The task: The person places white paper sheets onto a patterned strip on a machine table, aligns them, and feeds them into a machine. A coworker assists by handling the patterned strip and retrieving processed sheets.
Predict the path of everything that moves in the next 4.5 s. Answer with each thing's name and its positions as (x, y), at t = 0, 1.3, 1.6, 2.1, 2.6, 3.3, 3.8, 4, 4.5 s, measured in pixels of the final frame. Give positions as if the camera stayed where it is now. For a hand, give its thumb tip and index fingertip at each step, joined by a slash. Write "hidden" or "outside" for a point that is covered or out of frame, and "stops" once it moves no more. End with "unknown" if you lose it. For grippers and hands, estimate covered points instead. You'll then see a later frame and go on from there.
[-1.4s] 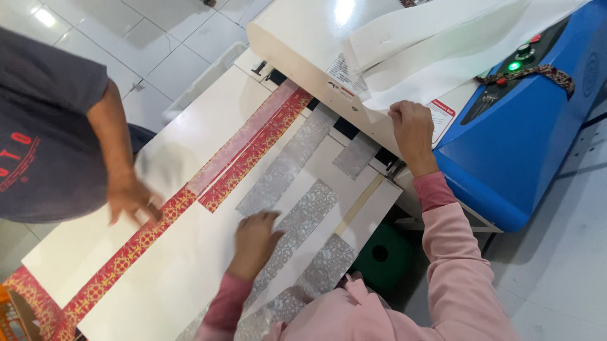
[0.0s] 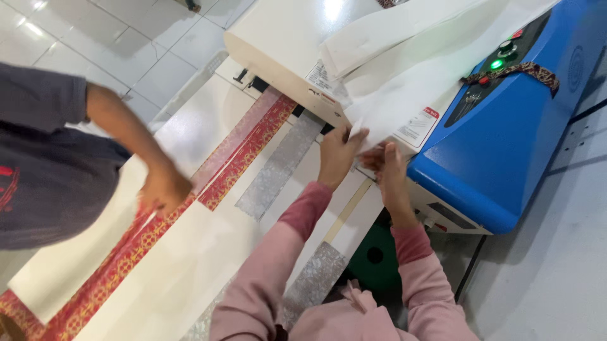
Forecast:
white paper strip: (432, 81) (220, 285) (214, 280) (206, 280) (210, 280) (255, 228) (262, 220) (264, 214) (274, 204)
grey patterned fabric strip: (207, 320) (207, 320) (207, 320) (182, 295) (196, 287) (248, 229) (258, 221) (261, 215) (274, 205)
grey patterned fabric strip: (311, 279) (311, 279) (311, 279) (311, 279) (311, 279) (311, 279) (311, 279) (311, 279) (240, 340)
left hand: (364, 129)/(359, 134) outside outside outside outside (257, 295)/(240, 282) (266, 286)/(250, 271) (273, 291)/(261, 277) (285, 302)/(282, 295)
right hand: (390, 144)/(375, 143) (312, 196)/(319, 182) (315, 188)/(320, 173) (314, 183)/(319, 171) (300, 213)/(309, 196) (308, 168)/(334, 142) (309, 163)/(335, 138) (318, 178)/(329, 157) (326, 258)/(306, 240)

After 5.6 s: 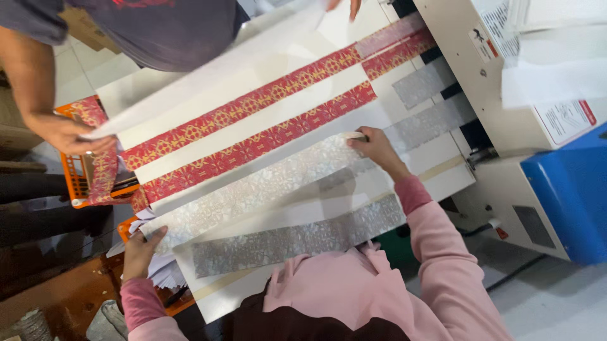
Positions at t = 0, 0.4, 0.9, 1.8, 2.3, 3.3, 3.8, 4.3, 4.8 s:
white paper strip: (558, 83) (558, 83) (558, 83) (558, 83) outside (470, 131) (314, 188) (290, 213) (306, 208)
grey patterned fabric strip: (254, 189) (248, 189) (272, 208) (298, 214) (314, 209) (303, 216) stops
left hand: (166, 227)/(164, 225) (163, 234)/(151, 240) (175, 239)/(168, 238) (200, 236)/(188, 236) (288, 201)/(283, 188) (453, 141)/(449, 141) (216, 227)/(215, 223) (201, 239)/(192, 242) (211, 237)/(191, 230)
right hand: (347, 142)/(352, 143) (321, 136)/(329, 124) (372, 174)/(376, 167) (402, 171)/(417, 160) (534, 104)/(534, 96) (582, 106)/(563, 95) (434, 160)/(433, 158) (394, 178)/(399, 177) (394, 174)/(408, 166)

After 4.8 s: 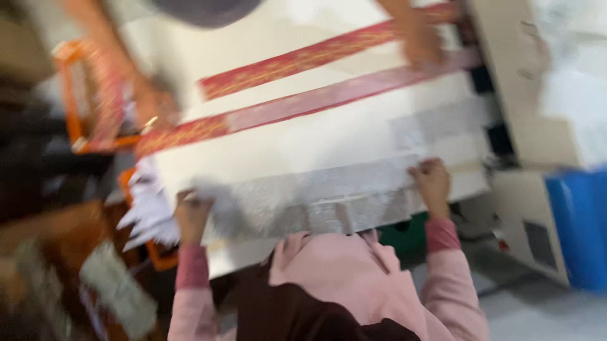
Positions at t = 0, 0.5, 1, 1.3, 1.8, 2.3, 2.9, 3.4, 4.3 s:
white paper strip: (311, 187) (326, 173) (325, 178) (308, 177) (294, 168) (305, 175) (303, 157) (313, 143) (326, 136)
grey patterned fabric strip: (311, 192) (311, 192) (311, 182) (307, 180) (298, 170) (315, 177) (313, 159) (322, 142) (335, 136)
left hand: (213, 198)/(193, 188) (213, 191)/(193, 184) (216, 190)/(204, 189) (205, 196)/(195, 197) (202, 199)/(191, 194) (239, 208)/(228, 195) (241, 204)/(230, 188) (252, 187)/(240, 171) (264, 182)/(253, 165)
right hand: (407, 168)/(423, 163) (414, 158)/(429, 155) (411, 162)/(429, 153) (414, 159)/(424, 158) (386, 144)/(396, 130) (370, 165)/(398, 151) (363, 137)/(393, 117) (373, 120)/(406, 100) (385, 113)/(421, 94)

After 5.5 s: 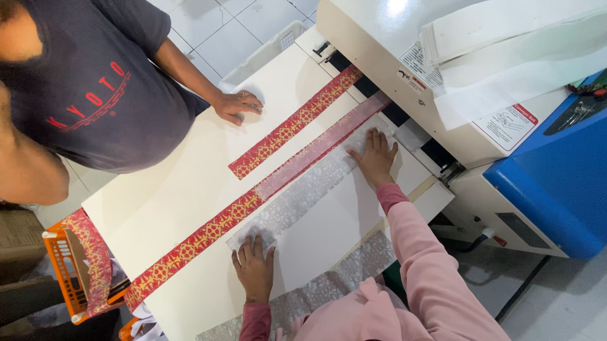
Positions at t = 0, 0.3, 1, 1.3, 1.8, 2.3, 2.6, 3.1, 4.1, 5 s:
white paper strip: (311, 187) (311, 184) (309, 173) (304, 177) (301, 184) (282, 240) stops
grey patterned fabric strip: (311, 188) (311, 185) (309, 174) (304, 178) (301, 185) (282, 242) stops
grey patterned fabric strip: (308, 296) (308, 296) (308, 296) (308, 296) (308, 296) outside outside outside outside outside
left hand: (273, 248)/(257, 235) (275, 246)/(259, 233) (275, 245)/(259, 230) (275, 247)/(260, 231) (277, 250)/(262, 232) (303, 315)/(295, 295) (301, 325)/(294, 308) outside/(263, 334) outside/(293, 335) outside
right hand: (342, 145)/(369, 120) (343, 142)/(373, 116) (344, 131)/(379, 108) (347, 128)/(384, 108) (345, 130)/(384, 109) (370, 279)/(357, 251) (365, 270)/(353, 252) (367, 248)/(368, 236) outside/(293, 319) (387, 311)/(386, 299)

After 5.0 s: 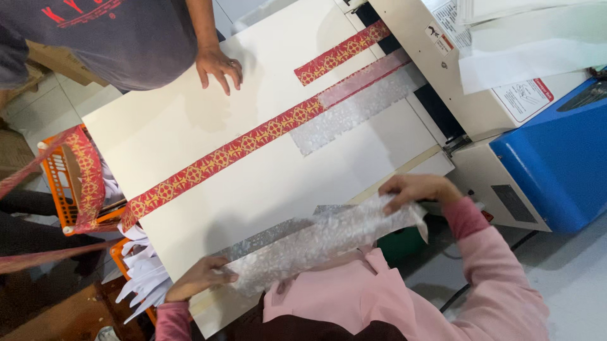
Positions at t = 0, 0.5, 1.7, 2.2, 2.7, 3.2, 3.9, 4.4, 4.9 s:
white paper strip: (534, 61) (534, 61) (534, 61) (542, 68) (511, 75) (511, 86) (349, 155) (302, 195) (300, 206)
grey patterned fabric strip: (318, 242) (313, 223) (295, 200) (289, 201) (291, 205) (293, 211) stops
left hand: (234, 277)/(228, 268) (222, 274)/(222, 279) (262, 248)/(253, 228) (309, 202)/(314, 186) (395, 152)/(404, 140) (430, 107)/(427, 120) (265, 190)/(263, 194) (216, 256)/(210, 251) (215, 265)/(207, 261)
right hand: (391, 212)/(390, 208) (389, 165)/(392, 163) (360, 156)/(375, 128) (448, 103)/(446, 100) (444, 102)/(445, 100) (448, 114)/(450, 114) (455, 111)/(453, 102) (370, 150)/(375, 147) (383, 151)/(398, 139)

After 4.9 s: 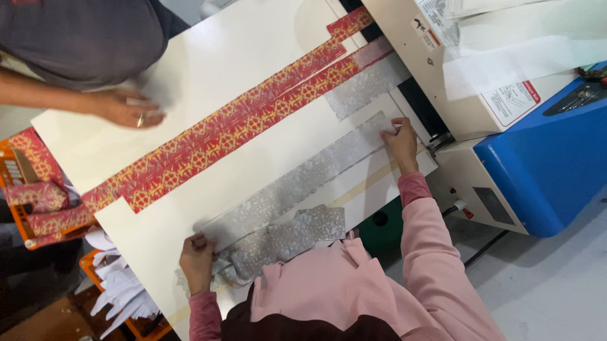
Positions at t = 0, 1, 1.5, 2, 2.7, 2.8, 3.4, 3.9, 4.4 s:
white paper strip: (296, 183) (311, 160) (308, 161) (301, 164) (289, 184) (290, 186) (299, 185) (322, 177) (329, 176)
grey patterned fabric strip: (296, 186) (286, 169) (285, 169) (280, 172) (282, 189) (285, 192) (299, 187) (322, 178) (329, 177)
left hand: (212, 240)/(204, 237) (229, 216)/(204, 217) (231, 220)/(222, 227) (224, 223)/(219, 230) (215, 242)/(199, 244) (216, 243)/(203, 242) (241, 245)/(228, 232) (272, 235)/(263, 218) (281, 242)/(272, 227)
right hand: (379, 128)/(394, 116) (394, 112)/(407, 100) (392, 116)/(403, 101) (384, 120)/(395, 108) (374, 135)/(386, 121) (365, 138)/(375, 125) (336, 148)/(364, 132) (359, 129)/(404, 118) (359, 144)/(392, 130)

